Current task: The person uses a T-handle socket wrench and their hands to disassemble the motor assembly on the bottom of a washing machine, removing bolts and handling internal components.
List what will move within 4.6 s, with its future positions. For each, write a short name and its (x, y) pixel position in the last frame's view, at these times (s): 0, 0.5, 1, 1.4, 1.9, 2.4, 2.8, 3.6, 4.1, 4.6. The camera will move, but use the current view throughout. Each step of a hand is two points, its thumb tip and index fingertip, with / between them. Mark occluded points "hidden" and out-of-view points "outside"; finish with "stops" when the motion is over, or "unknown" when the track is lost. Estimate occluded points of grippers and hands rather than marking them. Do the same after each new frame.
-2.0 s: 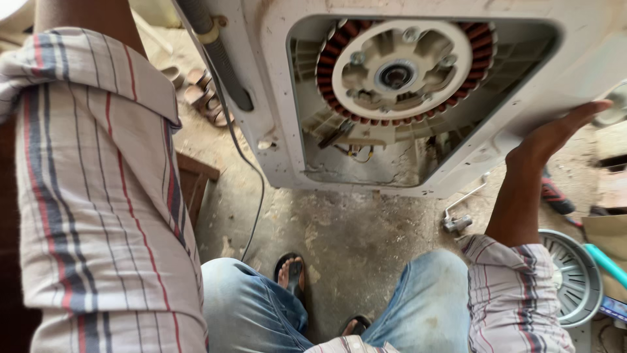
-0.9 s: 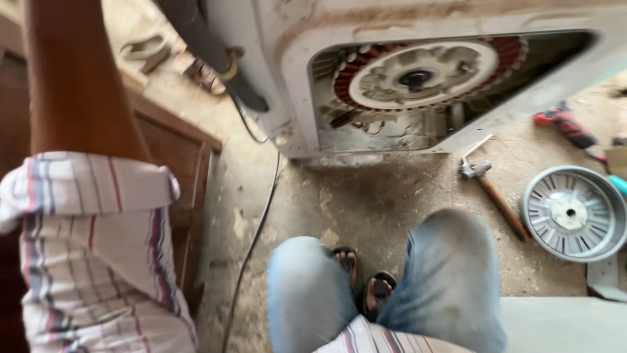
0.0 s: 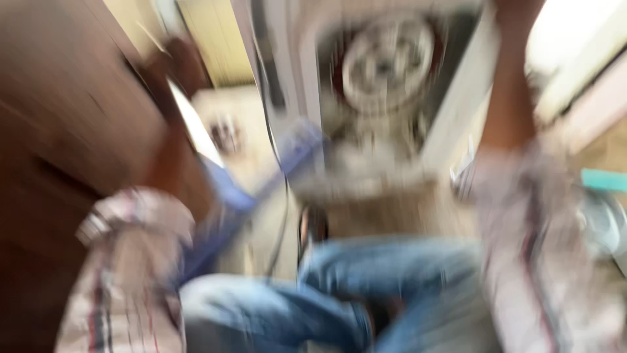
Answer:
T-handle socket wrench with blue grip: hidden (395, 182) (400, 154) (401, 151) (403, 150) (397, 140) (392, 138) (393, 138) (396, 140) (392, 132)
right hand: (482, 42)/(488, 49) (451, 216)/(393, 200) (401, 177)/(393, 178) (403, 173)/(393, 175) (412, 172)/(397, 173) (394, 183)/(400, 182) (387, 199)/(401, 183) (455, 195)/(472, 186) (480, 175)/(481, 173) (383, 181)/(383, 189)

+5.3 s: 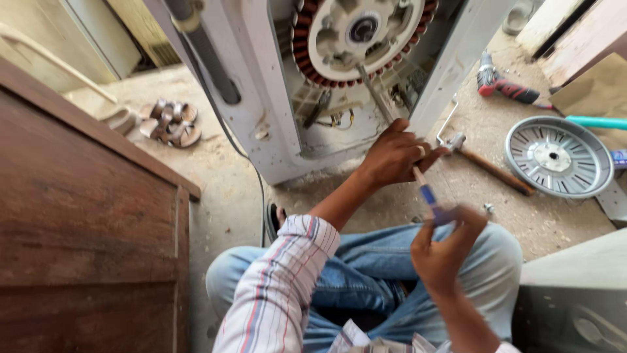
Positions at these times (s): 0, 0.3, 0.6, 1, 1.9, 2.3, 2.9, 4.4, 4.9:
T-handle socket wrench with blue grip: (409, 159) (408, 157) (416, 146) (414, 149) (424, 140) (411, 152) (377, 188) (351, 238) (349, 237)
left hand: (442, 154)/(420, 164) (438, 136)/(413, 152) (441, 120)/(410, 140) (436, 113)/(409, 133) (406, 132)/(421, 122) (415, 122)/(418, 112) (408, 170)/(396, 162) (370, 204)/(364, 207) (370, 204)/(362, 205)
right hand: (419, 224)/(446, 207) (459, 231)/(479, 225) (438, 235)/(430, 244) (466, 231)/(460, 222) (456, 230)/(446, 233) (556, 182)/(558, 178) (381, 92)/(377, 97) (363, 63)/(369, 65) (367, 60)/(370, 64)

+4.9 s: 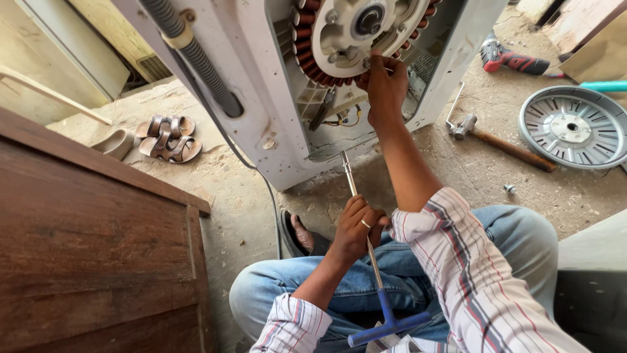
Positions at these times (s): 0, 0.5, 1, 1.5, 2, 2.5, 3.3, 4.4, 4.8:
T-handle socket wrench with blue grip: (371, 253) (368, 257) (363, 252) (352, 210) (350, 205) (376, 249) (377, 258) (372, 264) (373, 264)
silver hex bolt: (370, 62) (362, 61) (365, 56) (369, 50) (372, 44) (372, 53) (371, 66) (363, 69) (368, 72)
left hand: (391, 216)/(383, 216) (384, 219)/(379, 220) (382, 232)/(369, 240) (381, 218)/(369, 224) (378, 210)/(369, 217) (391, 223)/(385, 227) (390, 224)/(387, 227) (387, 228)/(381, 231) (384, 230)/(378, 234)
right hand: (373, 56)/(376, 61) (364, 61)/(371, 65) (362, 68)/(367, 67) (370, 52)/(366, 58) (363, 58)/(361, 80) (375, 68)/(377, 72) (374, 62)/(376, 67) (372, 64)/(369, 70) (378, 64)/(372, 69)

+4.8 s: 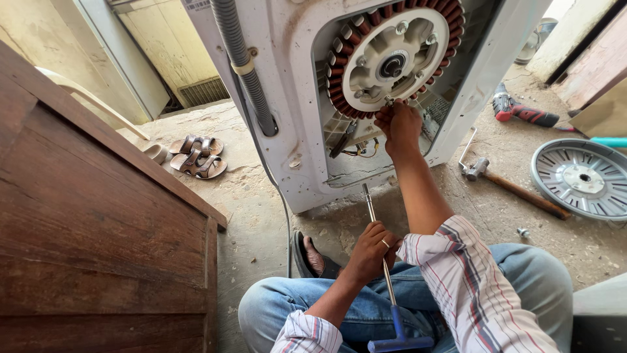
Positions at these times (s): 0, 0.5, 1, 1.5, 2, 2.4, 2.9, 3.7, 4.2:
T-handle socket wrench with blue grip: (387, 275) (386, 274) (387, 276) (399, 275) (408, 261) (432, 239) (416, 192) (410, 183) (413, 174)
silver hex bolt: (390, 102) (390, 97) (387, 98) (460, 173) (513, 228) stops
left hand: (399, 242)/(393, 245) (398, 243)/(395, 245) (397, 247)/(398, 245) (417, 244)/(413, 244) (426, 231)/(421, 231) (440, 198)/(441, 195) (430, 152)/(419, 152) (571, 212)/(542, 249) (400, 208)/(410, 215)
right hand: (398, 97)/(393, 101) (396, 97)/(392, 103) (389, 95)/(389, 102) (508, 217)/(517, 218) (554, 158)/(552, 159) (494, 286)/(446, 244) (429, 231)/(426, 212) (424, 230)/(413, 213) (443, 231)/(433, 183)

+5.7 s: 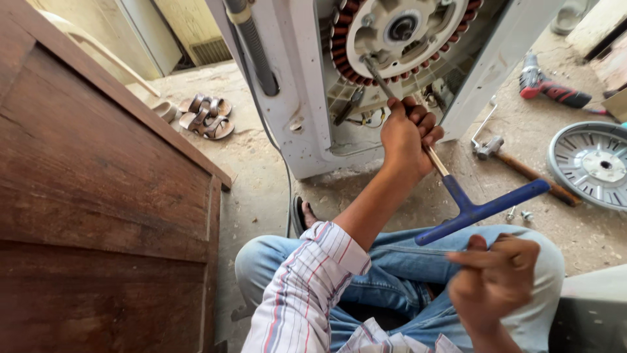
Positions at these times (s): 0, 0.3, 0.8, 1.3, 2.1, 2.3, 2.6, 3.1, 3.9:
T-handle socket wrench with blue grip: (431, 154) (417, 164) (369, 253) (375, 263) (377, 270) stops
left hand: (393, 98)/(412, 107) (384, 105)/(404, 114) (368, 214)/(376, 226) (371, 224)/(377, 237) (383, 238)/(389, 247) (384, 241)/(390, 247) stops
right hand: (455, 248)/(453, 249) (515, 205)/(518, 199) (362, 61)/(370, 67) (357, 58)/(361, 59) (360, 55)/(364, 62) stops

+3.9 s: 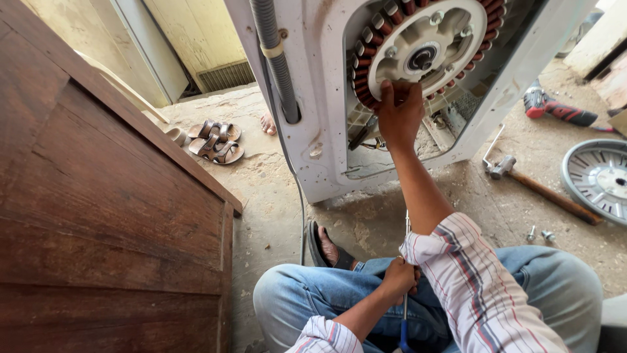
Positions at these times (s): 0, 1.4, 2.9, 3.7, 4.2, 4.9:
left hand: (410, 265)/(416, 268) (412, 270)/(416, 271) (412, 257)/(416, 270) (411, 263)/(417, 265) (412, 258)/(419, 264) (412, 251)/(419, 264)

